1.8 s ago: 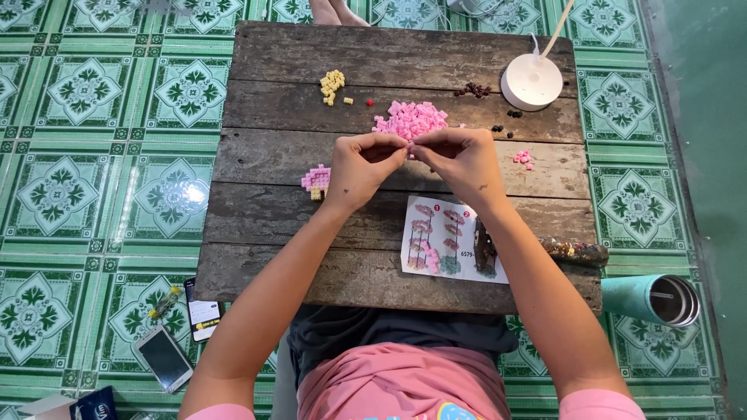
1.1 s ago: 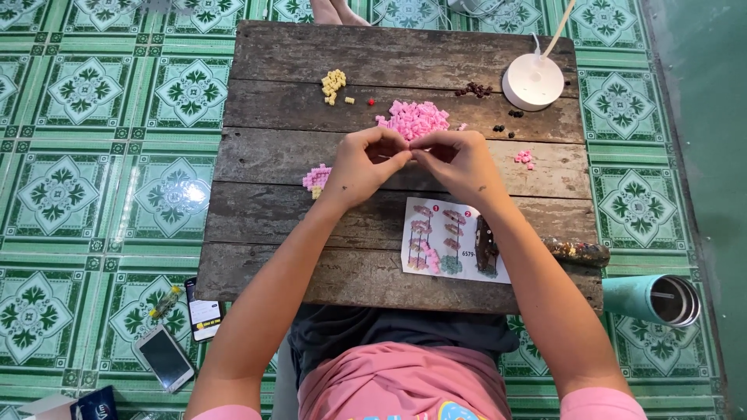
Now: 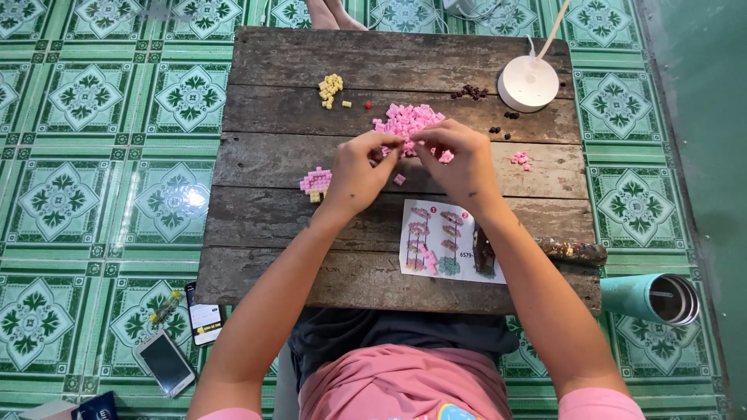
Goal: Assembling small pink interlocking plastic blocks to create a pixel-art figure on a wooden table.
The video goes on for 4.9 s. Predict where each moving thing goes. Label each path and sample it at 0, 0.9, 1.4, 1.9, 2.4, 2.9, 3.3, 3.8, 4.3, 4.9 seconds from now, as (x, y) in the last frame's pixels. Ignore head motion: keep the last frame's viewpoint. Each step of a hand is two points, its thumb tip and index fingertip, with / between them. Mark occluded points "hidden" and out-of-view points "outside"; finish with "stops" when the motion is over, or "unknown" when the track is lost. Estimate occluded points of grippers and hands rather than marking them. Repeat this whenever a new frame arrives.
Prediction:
pink block assembly: (430, 261) (430, 261) (430, 261) (430, 261) (430, 261) (430, 261) (446, 297) (422, 273) (420, 266) (419, 261)
small pink block: (407, 142) (410, 142) (411, 144) (411, 146) (423, 181) (435, 217) (445, 246) (443, 245) (438, 243) (419, 247)
left hand: (399, 151)/(405, 140) (408, 148)/(408, 137) (409, 151)/(408, 139) (408, 151)/(408, 140) (404, 189)/(414, 169) (442, 298)/(432, 272) (446, 304)/(437, 297) (421, 288)/(420, 285) (423, 278)/(417, 266) (419, 278)/(414, 266)
right hand: (417, 148)/(410, 139) (415, 149)/(413, 135) (417, 150)/(415, 135) (413, 150)/(414, 138) (426, 143)/(421, 137) (432, 187)/(421, 182) (446, 252)/(444, 243) (445, 251)/(445, 246) (444, 249)/(442, 249) (426, 252)/(422, 252)

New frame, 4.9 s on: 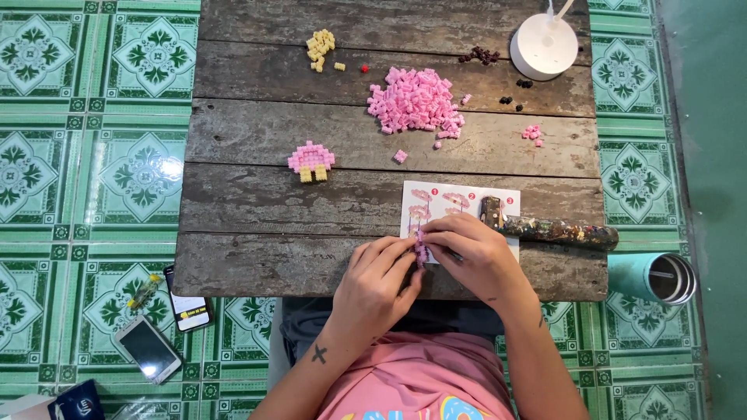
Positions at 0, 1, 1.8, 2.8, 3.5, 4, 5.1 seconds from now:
small square pink block: (400, 155) (400, 155) (439, 237) (431, 257) (431, 256) (430, 256) hidden
left hand: (420, 268)/(415, 255) (423, 267)/(421, 248) (414, 259)/(412, 248) stops
right hand: (427, 240)/(424, 239) (412, 185)/(409, 175) (444, 242)/(442, 238) (441, 261)/(434, 258) (442, 262)/(436, 259) (440, 261)/(435, 257) (453, 137)/(449, 135)

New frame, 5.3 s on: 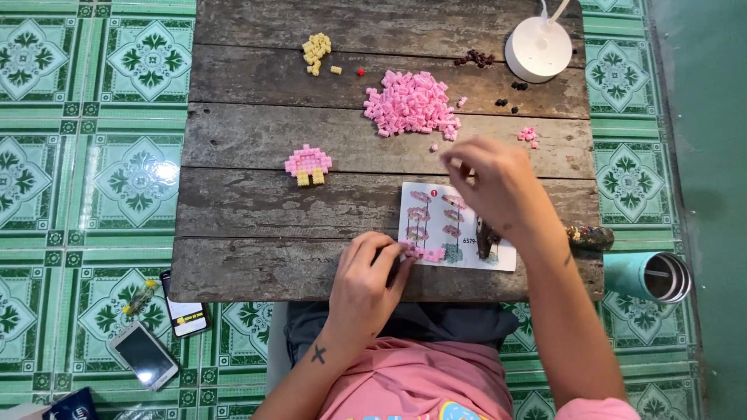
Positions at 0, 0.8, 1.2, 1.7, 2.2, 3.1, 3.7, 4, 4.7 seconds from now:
small pink block: (436, 151) (422, 222) (420, 222) (412, 240) (411, 240) (412, 241) hidden hidden hidden
small pink block: hidden hidden hidden hidden hidden (384, 131) (384, 131) (383, 132) (430, 219)
right hand: (447, 167)/(441, 162) (430, 229)/(424, 229) (426, 230)/(422, 227) (419, 244)/(416, 241) (419, 245)/(416, 243) (416, 245)/(414, 245) (416, 223)/(418, 220) (389, 142)/(392, 133) (438, 223)/(438, 225)

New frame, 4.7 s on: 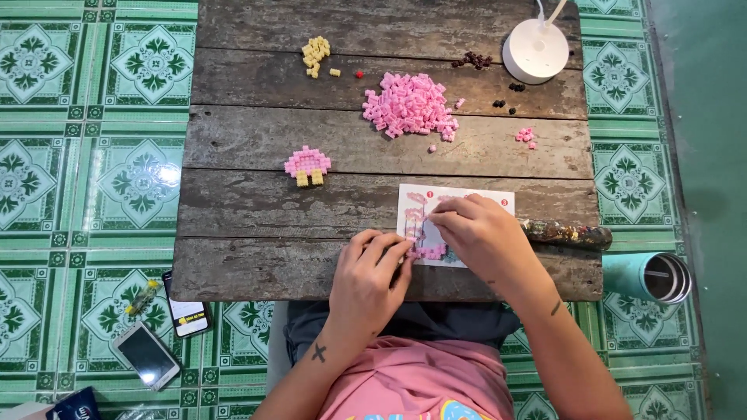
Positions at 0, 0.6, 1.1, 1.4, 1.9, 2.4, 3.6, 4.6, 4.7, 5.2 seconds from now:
small pink block: (428, 218) (415, 234) (415, 235) (414, 235) hidden hidden hidden hidden hidden hidden
tiny pink block: (432, 148) (432, 148) (432, 148) (432, 148) (432, 148) (432, 153) (430, 241) hidden hidden hidden
right hand: (437, 223)/(436, 224) (424, 236)/(424, 239) (423, 237)/(425, 240) (422, 238)/(426, 240) (424, 240)/(424, 243) (440, 161)/(435, 156) (431, 241)/(433, 243) (431, 239)/(431, 245) (443, 195)/(439, 186) (441, 140)/(444, 127)

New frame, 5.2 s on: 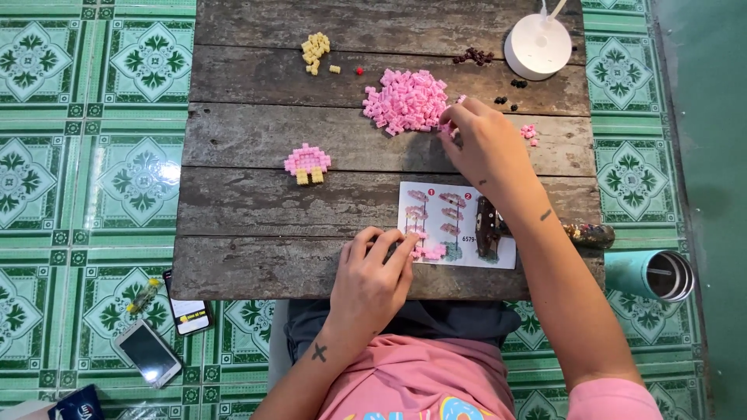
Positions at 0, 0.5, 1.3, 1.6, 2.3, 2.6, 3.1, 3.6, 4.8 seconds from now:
small pink block: hidden hidden hidden (445, 210) (442, 229) (438, 229) (425, 235) hidden hidden
small pink block: hidden hidden hidden (441, 186) (441, 186) (441, 186) (441, 186) (441, 186) (446, 228)
right hand: (442, 137)/(445, 124) (440, 134)/(443, 130) (440, 189)/(439, 181) (451, 219)/(445, 213) (448, 234)/(446, 235) (445, 232)/(441, 233) (433, 240)/(433, 244) (433, 241)/(434, 243) (456, 237)/(446, 239)

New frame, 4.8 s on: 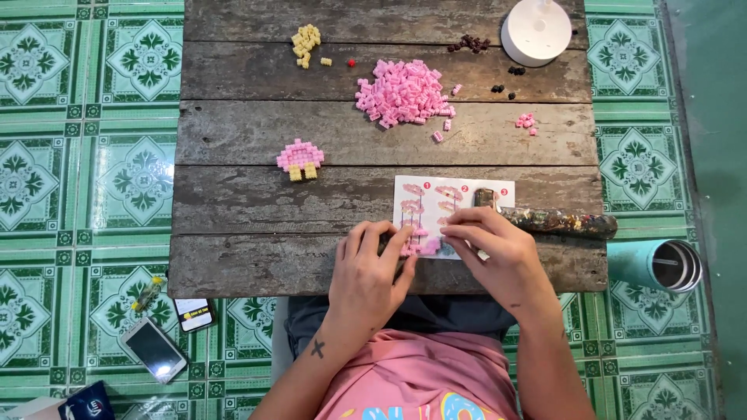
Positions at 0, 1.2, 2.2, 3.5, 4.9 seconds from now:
pink block assembly: (421, 244) (413, 238) (414, 241) (408, 241) (419, 260)
small pink block: (442, 222) (428, 232) hidden hidden hidden
left hand: (410, 257)/(407, 231) (415, 239)/(406, 230) (418, 244)/(417, 233) (417, 240)/(405, 234) (423, 259)/(431, 255)
right hand: (453, 231)/(443, 233) (432, 240)/(433, 237) (433, 247)/(433, 231) (426, 245)/(424, 233) (452, 171)/(451, 162)

